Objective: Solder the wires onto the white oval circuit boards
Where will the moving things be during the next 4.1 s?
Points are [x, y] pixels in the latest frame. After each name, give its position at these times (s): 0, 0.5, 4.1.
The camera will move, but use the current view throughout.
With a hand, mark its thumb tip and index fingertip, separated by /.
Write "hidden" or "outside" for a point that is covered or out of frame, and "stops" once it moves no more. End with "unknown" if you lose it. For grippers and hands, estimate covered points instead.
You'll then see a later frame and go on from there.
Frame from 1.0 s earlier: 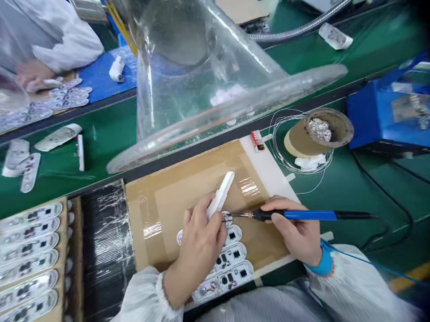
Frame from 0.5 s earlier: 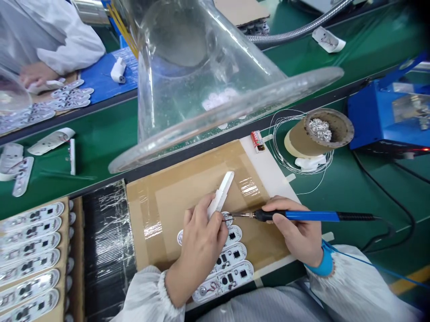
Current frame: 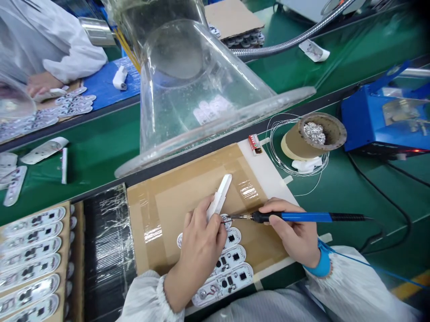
blue soldering iron: [299, 216] [308, 213] hidden
white plastic handle: [220, 196] [217, 197] [215, 207]
left hand: [215, 219]/[220, 225] [215, 221]/[219, 223] [154, 138]/[150, 134]
right hand: [267, 213]/[260, 213] [276, 208]/[269, 207] unknown

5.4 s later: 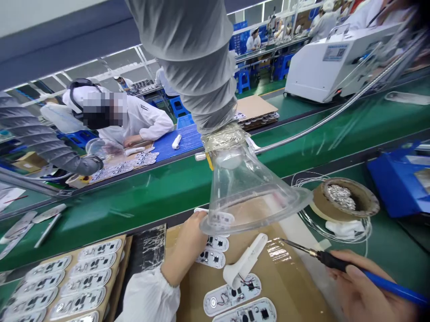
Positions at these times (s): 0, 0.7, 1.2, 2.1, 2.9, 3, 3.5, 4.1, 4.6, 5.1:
blue soldering iron: hidden [384, 279] [369, 277] [354, 300] [349, 305] [348, 304] [352, 304] [349, 299] [344, 294] [348, 294]
white plastic handle: [247, 259] [247, 253] [251, 250] [252, 252] stops
white oval circuit board: [232, 295] [232, 295] [236, 287] [233, 290] stops
left hand: [204, 223]/[210, 224] [235, 260]/[241, 255] [250, 281]/[255, 284] [247, 280]/[253, 289] [247, 279]/[253, 290] [247, 279]/[253, 289] [246, 280]/[253, 290] [247, 281]/[253, 291] [248, 279]/[256, 288] [248, 279]/[258, 282]

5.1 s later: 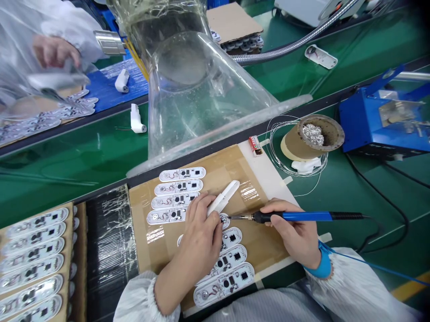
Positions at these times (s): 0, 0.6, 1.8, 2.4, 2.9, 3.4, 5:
blue soldering iron: [299, 216] [296, 216] [298, 218] [298, 218] [304, 216] [314, 218] hidden
white plastic handle: [224, 198] [223, 198] [223, 198] [223, 198] [224, 198] [226, 200] [0, 111]
white oval circuit board: [204, 230] [205, 230] [205, 229] [205, 230] [205, 230] [207, 233] [15, 147]
left hand: [216, 220]/[225, 221] [216, 220]/[223, 225] [216, 220]/[222, 224] [217, 219]/[222, 225] [217, 220]/[222, 226] [218, 220]/[222, 227] [72, 152]/[78, 141]
right hand: [270, 213]/[262, 214] [268, 213]/[261, 214] [269, 215]/[262, 215] [269, 216]/[261, 216] [275, 212]/[267, 212] [283, 210]/[275, 209] unknown

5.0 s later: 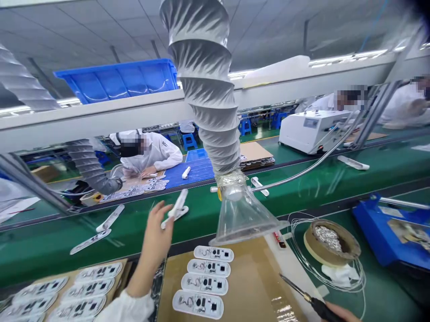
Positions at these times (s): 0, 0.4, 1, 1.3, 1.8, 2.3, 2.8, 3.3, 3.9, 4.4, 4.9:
blue soldering iron: hidden outside outside outside [331, 311] [262, 285] [256, 287] [266, 281] [289, 298] [296, 299] [300, 304]
white plastic handle: [178, 204] [136, 215] stops
white oval circuit board: [175, 217] [126, 229] stops
white oval circuit board: [214, 254] [214, 254] [224, 259] [231, 267] [230, 276] [228, 278] [227, 274] stops
white oval circuit board: [208, 267] [208, 267] [221, 274] [232, 285] [231, 292] stops
white oval circuit board: [204, 284] [209, 288] [221, 293] [235, 309] [234, 314] stops
white oval circuit board: [198, 304] [202, 309] [219, 317] outside outside stops
white plastic handle: hidden hidden hidden hidden [206, 215] [206, 215] [206, 215] [206, 215] [206, 215] [205, 202] [211, 237]
left hand: [170, 219]/[172, 211] [189, 278]/[194, 259] [221, 284]/[221, 260] [234, 297]/[230, 271] outside outside outside outside [200, 210]/[200, 207] [195, 201]/[193, 202] [198, 253]/[200, 254]

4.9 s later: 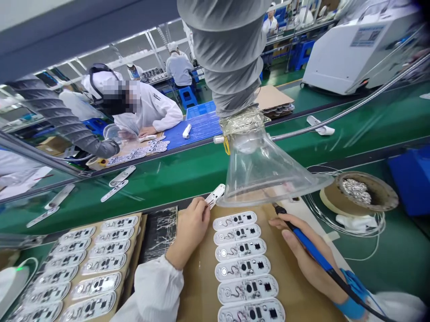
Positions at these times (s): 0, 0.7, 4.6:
blue soldering iron: [309, 248] [332, 244] [333, 218]
right hand: [283, 231]/[276, 216] [303, 231]/[298, 206] [306, 208]/[303, 217]

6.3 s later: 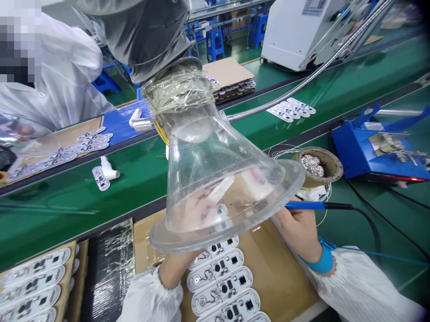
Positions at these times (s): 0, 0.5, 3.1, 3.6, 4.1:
right hand: [270, 200]/[264, 203] [263, 206]/[259, 207] [258, 205]/[256, 206] stops

